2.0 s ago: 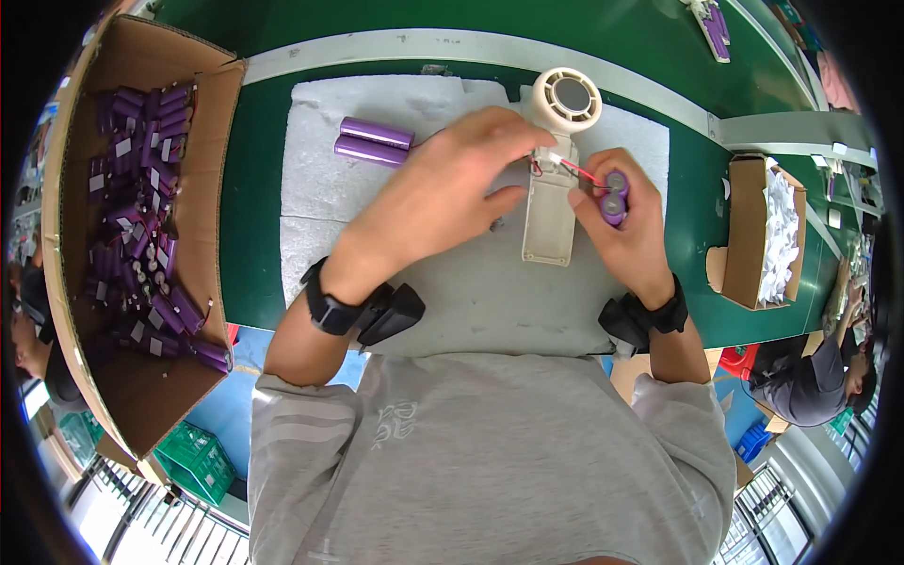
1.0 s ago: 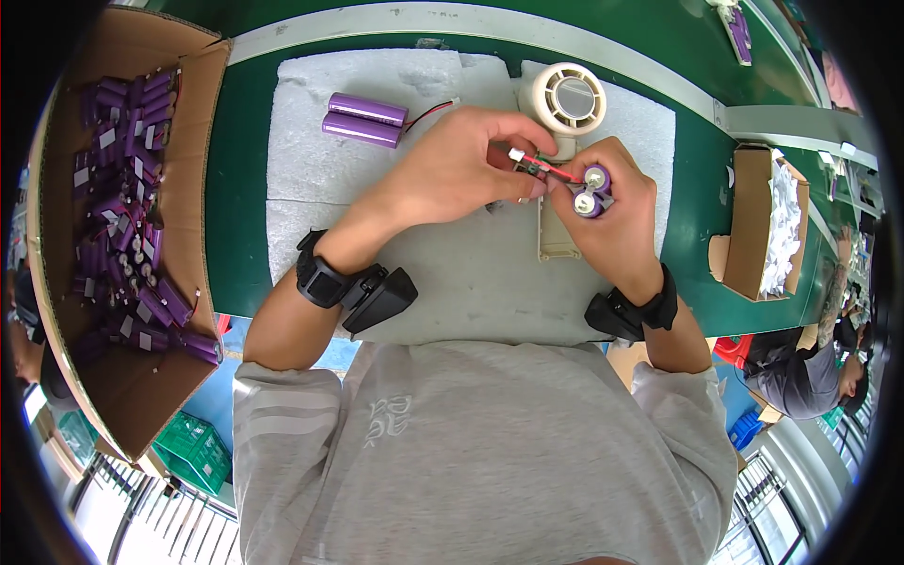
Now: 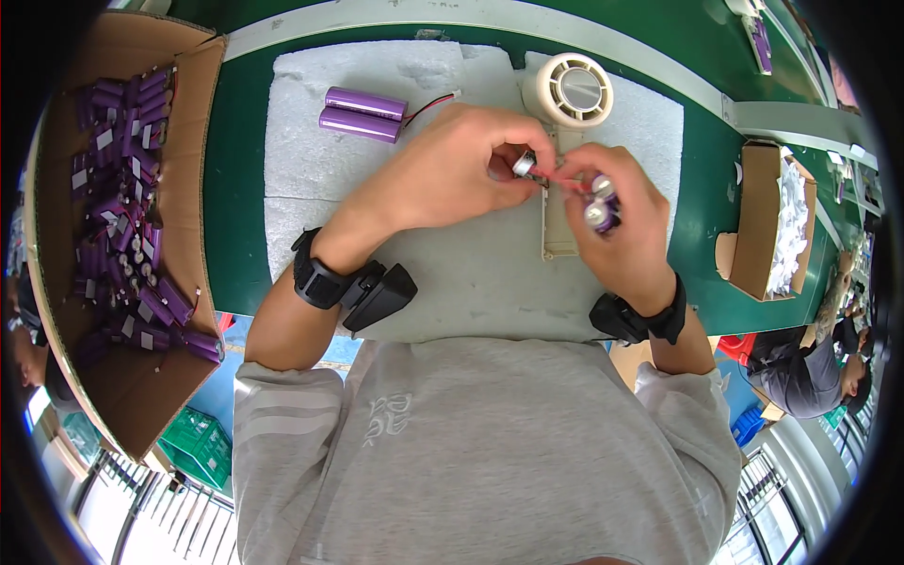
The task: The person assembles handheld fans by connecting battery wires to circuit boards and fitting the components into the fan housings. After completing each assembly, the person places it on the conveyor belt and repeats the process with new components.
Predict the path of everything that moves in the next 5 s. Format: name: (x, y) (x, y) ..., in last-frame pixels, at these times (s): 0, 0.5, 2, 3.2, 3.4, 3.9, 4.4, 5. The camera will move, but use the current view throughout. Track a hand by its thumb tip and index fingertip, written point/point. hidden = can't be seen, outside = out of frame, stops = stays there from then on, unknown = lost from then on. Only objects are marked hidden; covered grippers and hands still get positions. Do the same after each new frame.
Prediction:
purple battery pack: (602, 203) (617, 200) (603, 202) (610, 185) (611, 185) (620, 198) stops
small green circuit board: (531, 169) hidden (547, 149) (574, 155) (573, 155) (566, 171) stops
left hand: (519, 192)/(536, 171) (538, 180)/(543, 168) (518, 177)/(553, 138) (527, 167)/(556, 146) (528, 168)/(555, 151) (534, 182)/(566, 148) stops
right hand: (559, 196)/(566, 173) (563, 185)/(572, 178) (559, 192)/(563, 188) (562, 174)/(578, 132) (564, 171)/(576, 135) (577, 182)/(582, 160) (579, 177)/(583, 156) (581, 175)/(585, 154)

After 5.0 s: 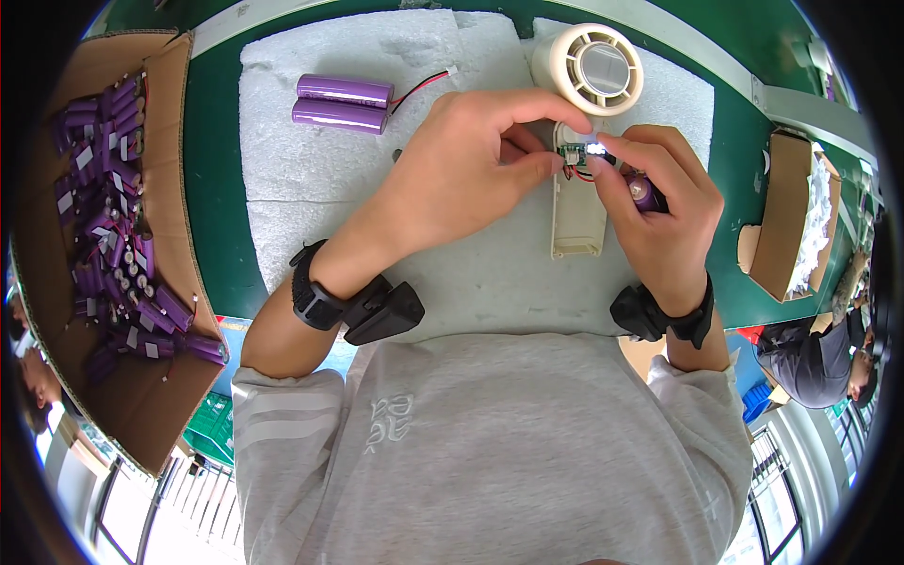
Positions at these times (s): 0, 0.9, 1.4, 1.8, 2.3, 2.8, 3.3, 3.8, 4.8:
cream handheld fan housing: (582, 138) (582, 126) (551, 105) (546, 97) (554, 100) (554, 99) (554, 100) (552, 101) (547, 103)
purple battery pack: (644, 191) (634, 175) (617, 159) (601, 149) (602, 149) (605, 149) (618, 153) (610, 165) (561, 203)
small green circuit board: (582, 151) (560, 130) (548, 118) (545, 113) (551, 114) (550, 109) (550, 109) (551, 111) hidden
left hand: (550, 164)/(580, 131) (541, 160)/(591, 146) (519, 138)/(565, 110) (513, 125)/(553, 99) (516, 122)/(559, 98) (528, 123)/(563, 96) (532, 124)/(564, 95) (537, 130)/(565, 99) (542, 136)/(563, 107)
right hand: (599, 163)/(605, 140) (589, 167)/(601, 145) (623, 177)/(618, 135) (623, 171)/(632, 162) (625, 170)/(634, 163) (626, 171)/(632, 165) (692, 142)/(688, 122) (597, 186)/(589, 115) (567, 256)/(565, 151)

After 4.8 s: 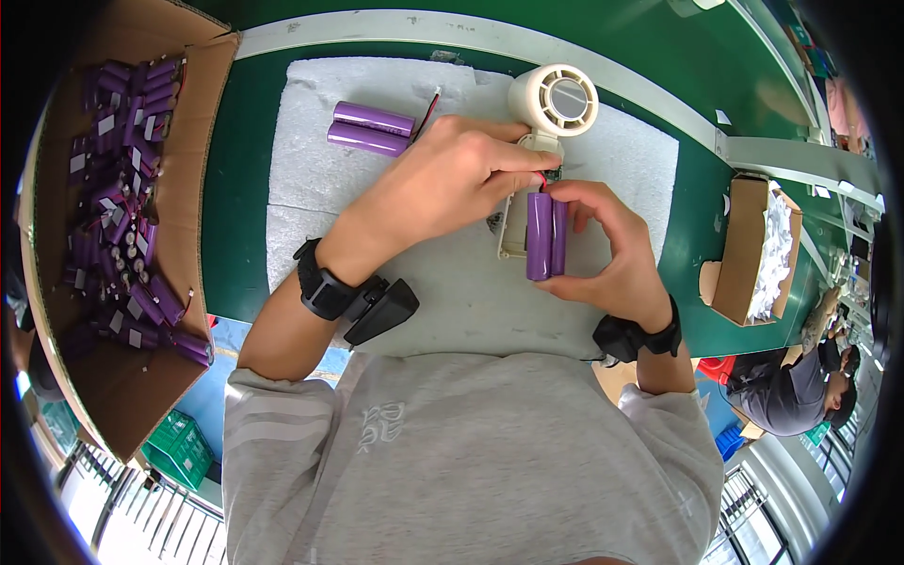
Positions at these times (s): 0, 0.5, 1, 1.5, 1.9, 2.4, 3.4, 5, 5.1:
cream handheld fan housing: (540, 153) (545, 153) (549, 148) (552, 148) (554, 149) (553, 150) (735, 32) stops
purple battery pack: (545, 236) (536, 225) (532, 217) (538, 212) (536, 211) (535, 206) (721, 39) stops
purple battery pack: (371, 129) (371, 129) (371, 129) (371, 129) (371, 129) (371, 129) (402, 112) (663, 194) (657, 199)
cream handheld fan housing: hidden hidden hidden hidden hidden hidden hidden (562, 63) (556, 87)
left hand: (534, 179)/(552, 156) (525, 176)/(558, 156) (520, 191)/(550, 158) (516, 212)/(556, 162) (521, 210)/(553, 158) (529, 214)/(560, 167) (420, 131)/(418, 109) outside outside
right hand: (547, 285)/(551, 193) (532, 264)/(545, 213) (529, 259)/(548, 225) (523, 255)/(550, 212) (532, 258)/(542, 204) (531, 260)/(550, 195) (581, 154)/(585, 137) (585, 165)/(585, 160) (576, 172)/(580, 163)

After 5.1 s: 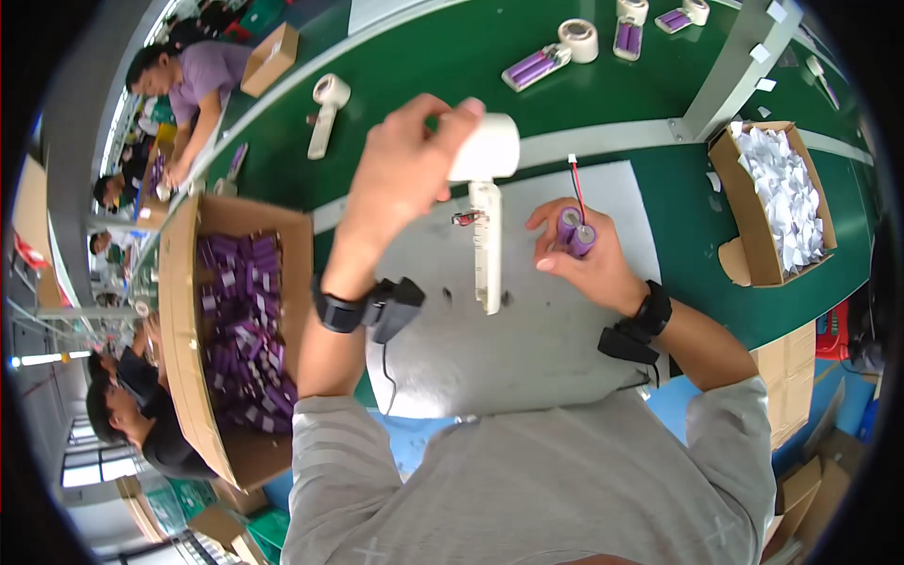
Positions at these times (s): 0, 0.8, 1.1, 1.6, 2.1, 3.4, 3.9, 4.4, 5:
purple battery pack: (575, 233) (564, 273) (555, 286) (547, 298) (552, 291) (563, 278) (568, 265) (567, 262) (557, 265)
cream handheld fan housing: (484, 198) (534, 236) (520, 238) (524, 242) (532, 235) (535, 245) stops
small green circuit board: hidden (525, 270) (528, 269) (531, 260) (535, 250) (513, 258) (518, 252) (518, 247) (539, 251)
left hand: (472, 106)/(451, 120) (528, 281)/(526, 251) (527, 283)/(529, 261) (511, 282)/(529, 263) (521, 284)/(536, 271) (530, 274)/(529, 264) (526, 271)/(533, 247) (522, 269)/(523, 238) (523, 268)/(532, 237)
right hand: (533, 245)/(541, 235) (557, 268)/(556, 250) (554, 278)/(549, 263) (559, 292)/(549, 275) (561, 289)/(553, 270) (559, 285)/(556, 268) (553, 263)/(550, 253) (552, 262)/(556, 257) (545, 259)/(541, 237)

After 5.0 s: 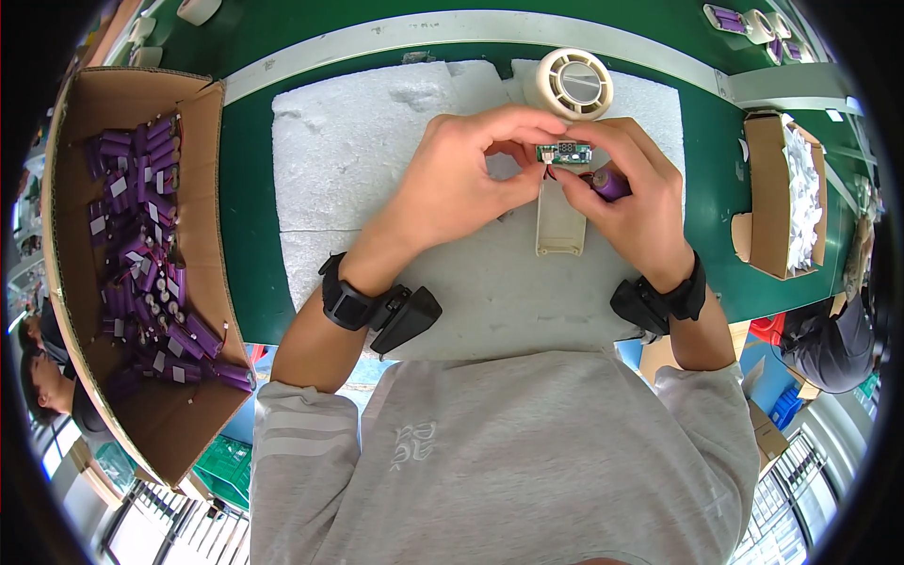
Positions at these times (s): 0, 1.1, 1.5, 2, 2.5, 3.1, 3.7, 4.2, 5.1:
purple battery pack: (609, 182) (610, 170) (613, 163) (622, 172) (615, 183) (623, 201) (575, 170) (582, 167) (581, 161)
cream handheld fan housing: (568, 144) (567, 152) (565, 154) (568, 151) (567, 151) (565, 151) (529, 127) stops
small green circuit board: (564, 153) (570, 143) (570, 142) (565, 156) (564, 153) (567, 159) (524, 135) (528, 131) (527, 127)
left hand: (535, 169)/(560, 132) (539, 165)/(554, 139) (540, 161)/(553, 138) (540, 174)/(560, 142) (539, 162)/(564, 137) (533, 160)/(574, 147) (507, 151)/(536, 116) stops
right hand: (567, 165)/(574, 136) (565, 159)/(575, 121) (567, 159)/(574, 122) (581, 163)/(584, 140) (581, 167)/(584, 140) (582, 184)/(596, 172) (602, 185)/(596, 163) (608, 183)/(614, 174) (611, 168)/(624, 173)

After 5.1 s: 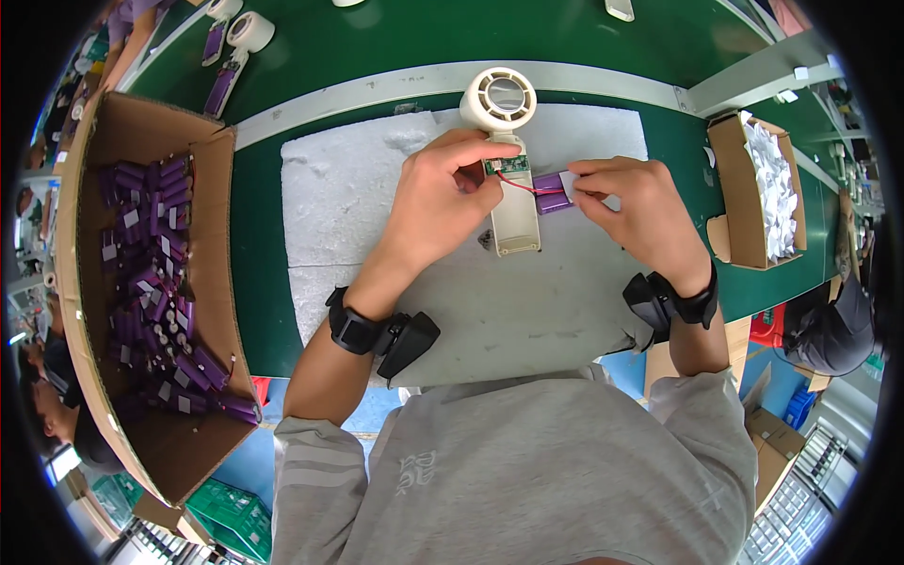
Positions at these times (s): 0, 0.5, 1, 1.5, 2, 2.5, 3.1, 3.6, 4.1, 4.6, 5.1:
purple battery pack: (558, 191) (562, 190) (574, 186) (574, 186) (564, 191) (570, 235) (539, 242) (524, 228) (525, 221) (521, 218) (518, 211)
cream handheld fan housing: (619, 7) (619, 7) (619, 7) (642, 58) (675, 163) stops
left hand: (491, 182)/(515, 149) (498, 181)/(520, 152) (501, 176)/(524, 146) (502, 179)/(525, 148) (501, 178)/(520, 149) (501, 189)/(517, 154) (501, 184)/(517, 153) (498, 184)/(516, 157) (502, 184)/(518, 158) (508, 213)/(519, 163) (509, 210)/(516, 155)
right hand: (584, 193)/(596, 196) (586, 192)/(583, 180) (671, 37)/(683, 31) (664, 108)/(678, 107) (571, 211)/(558, 166) (588, 282)/(537, 194) (558, 279)/(529, 201) (539, 263)/(520, 204) (541, 257)/(520, 211) (535, 251)/(531, 194) (523, 242)/(513, 176)

